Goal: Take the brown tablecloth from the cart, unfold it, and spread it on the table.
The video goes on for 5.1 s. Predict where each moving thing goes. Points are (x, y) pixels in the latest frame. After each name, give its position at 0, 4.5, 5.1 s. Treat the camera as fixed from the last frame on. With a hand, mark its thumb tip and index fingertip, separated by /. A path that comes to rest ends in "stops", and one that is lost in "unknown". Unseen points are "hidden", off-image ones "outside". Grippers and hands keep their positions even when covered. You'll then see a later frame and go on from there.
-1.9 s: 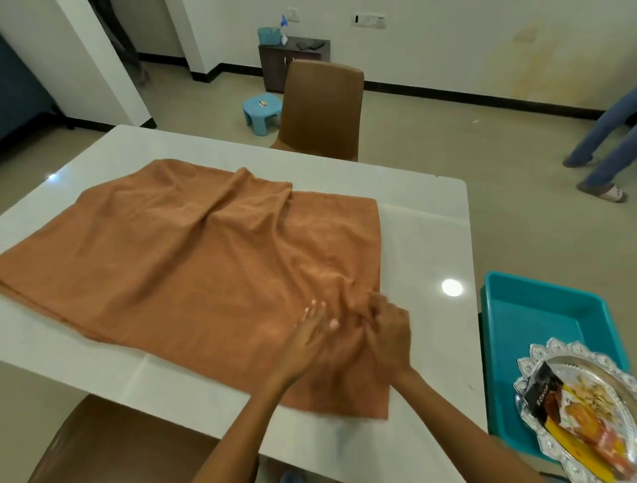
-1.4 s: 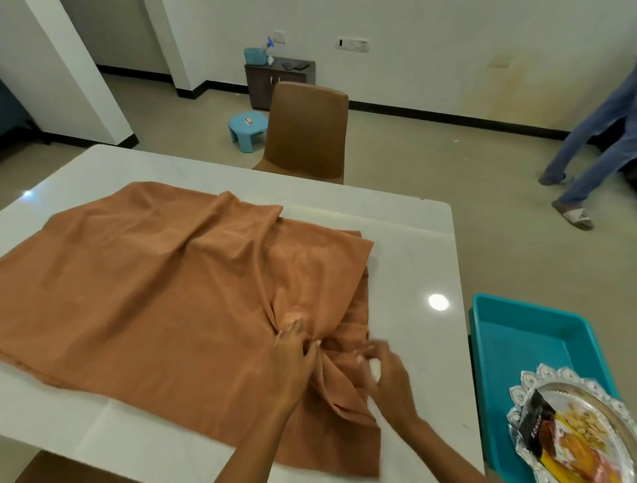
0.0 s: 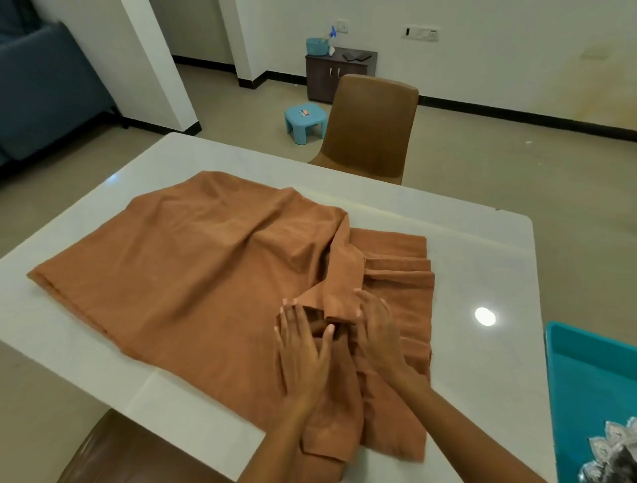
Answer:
brown tablecloth: (244, 294) hidden (254, 262)

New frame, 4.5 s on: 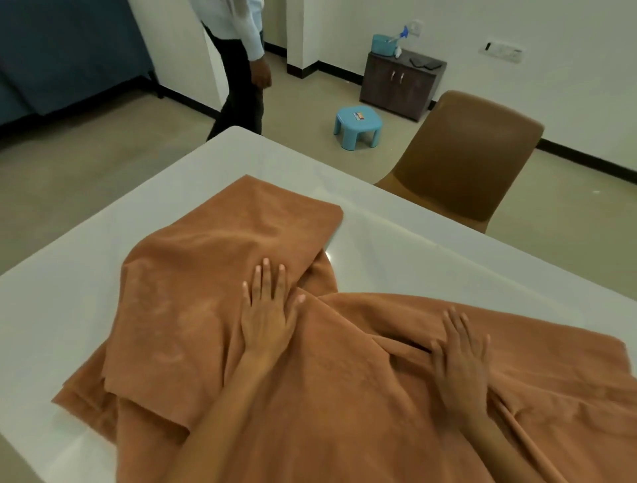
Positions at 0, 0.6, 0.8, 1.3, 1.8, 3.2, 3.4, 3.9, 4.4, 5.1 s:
brown tablecloth: hidden (353, 344) (356, 349) (360, 352) (389, 377) outside outside (434, 471) (453, 477) (450, 440)

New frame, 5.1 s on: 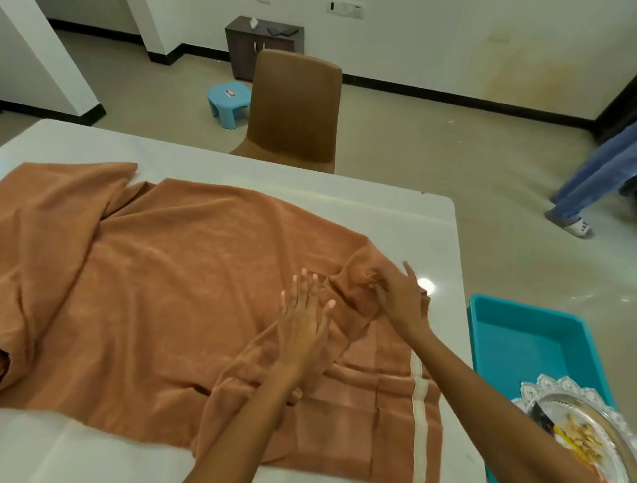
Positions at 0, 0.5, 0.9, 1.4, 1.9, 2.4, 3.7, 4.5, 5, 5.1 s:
brown tablecloth: (194, 304) (200, 307) (195, 304) (174, 292) (180, 301) (185, 287) (209, 261) (228, 293) (236, 331) (242, 335)
left hand: (331, 301)/(313, 273) (321, 300)/(294, 285) (288, 334)/(267, 320) (246, 338)/(233, 321) (263, 329)/(248, 320) (228, 339)/(217, 313) (235, 318)/(214, 293) (271, 375)/(253, 342) (255, 441)/(226, 398) (288, 455)/(265, 406)
right hand: (375, 272)/(376, 271) (381, 288)/(384, 273) (396, 244)/(392, 235) (362, 236)/(368, 225) (348, 273)/(346, 279) (404, 194)/(399, 198) (338, 185)/(349, 163) (381, 353)/(401, 330) (404, 458)/(435, 428) (396, 459)/(424, 426)

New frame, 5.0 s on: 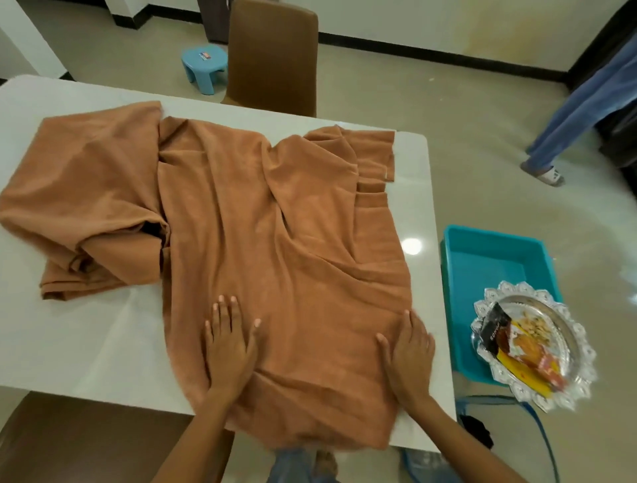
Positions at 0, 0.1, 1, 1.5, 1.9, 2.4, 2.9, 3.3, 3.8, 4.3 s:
brown tablecloth: (234, 249) (239, 252) (263, 254) (257, 232) (257, 232) (257, 232) (257, 232) (257, 232) (257, 232) (232, 219)
left hand: (258, 321)/(230, 298) (286, 330)/(265, 302) (285, 335)/(273, 314) (139, 353)/(140, 331) outside outside outside outside outside outside
right hand: (381, 330)/(407, 311) (375, 331)/(398, 309) (348, 352)/(365, 324) (186, 341)/(205, 309) outside/(92, 473) outside outside outside outside (34, 236)/(59, 224)

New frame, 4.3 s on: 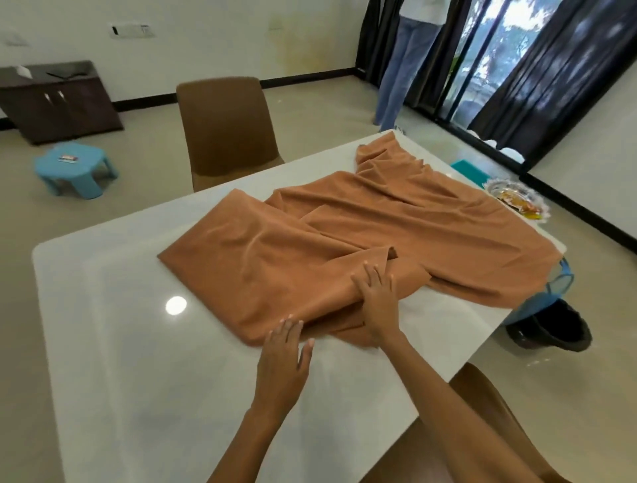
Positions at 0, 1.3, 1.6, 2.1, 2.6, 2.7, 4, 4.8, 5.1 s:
brown tablecloth: (368, 234) (338, 242) (333, 243) (335, 249) (337, 247) (333, 247) (350, 242) (325, 260) (321, 265)
left hand: (314, 338)/(302, 320) (202, 271)/(199, 253) (246, 312)/(177, 274) (258, 389)/(257, 378) (197, 337)/(182, 320) (189, 331)/(175, 319) (215, 300)/(223, 301) (116, 288)/(89, 283) (287, 399)/(276, 378)
right hand: (352, 303)/(354, 285) (234, 251)/(245, 265) (228, 246)/(228, 251) (305, 363)/(299, 352) (217, 308)/(227, 293) (222, 303)/(226, 299) (286, 285)/(290, 274) (293, 315)/(288, 300) (322, 335)/(327, 329)

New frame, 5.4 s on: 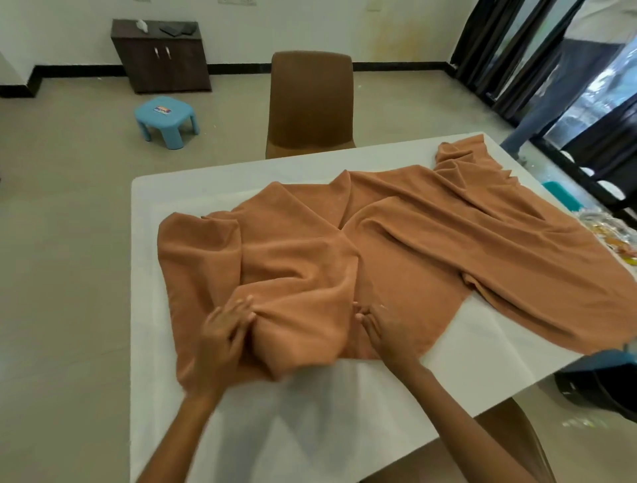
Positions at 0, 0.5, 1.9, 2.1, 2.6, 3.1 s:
brown tablecloth: (378, 249) (374, 262) (350, 287) (348, 284) (302, 281) (288, 255)
left hand: (248, 315)/(256, 303) (249, 327)/(235, 290) (244, 382)/(237, 353) (243, 382)/(239, 363) (168, 337)/(184, 311) (129, 271)/(143, 254)
right hand: (358, 311)/(358, 313) (356, 347)/(353, 345) (315, 409)/(312, 414) (295, 379)/(296, 384) (221, 323)/(216, 318) (201, 254)/(216, 247)

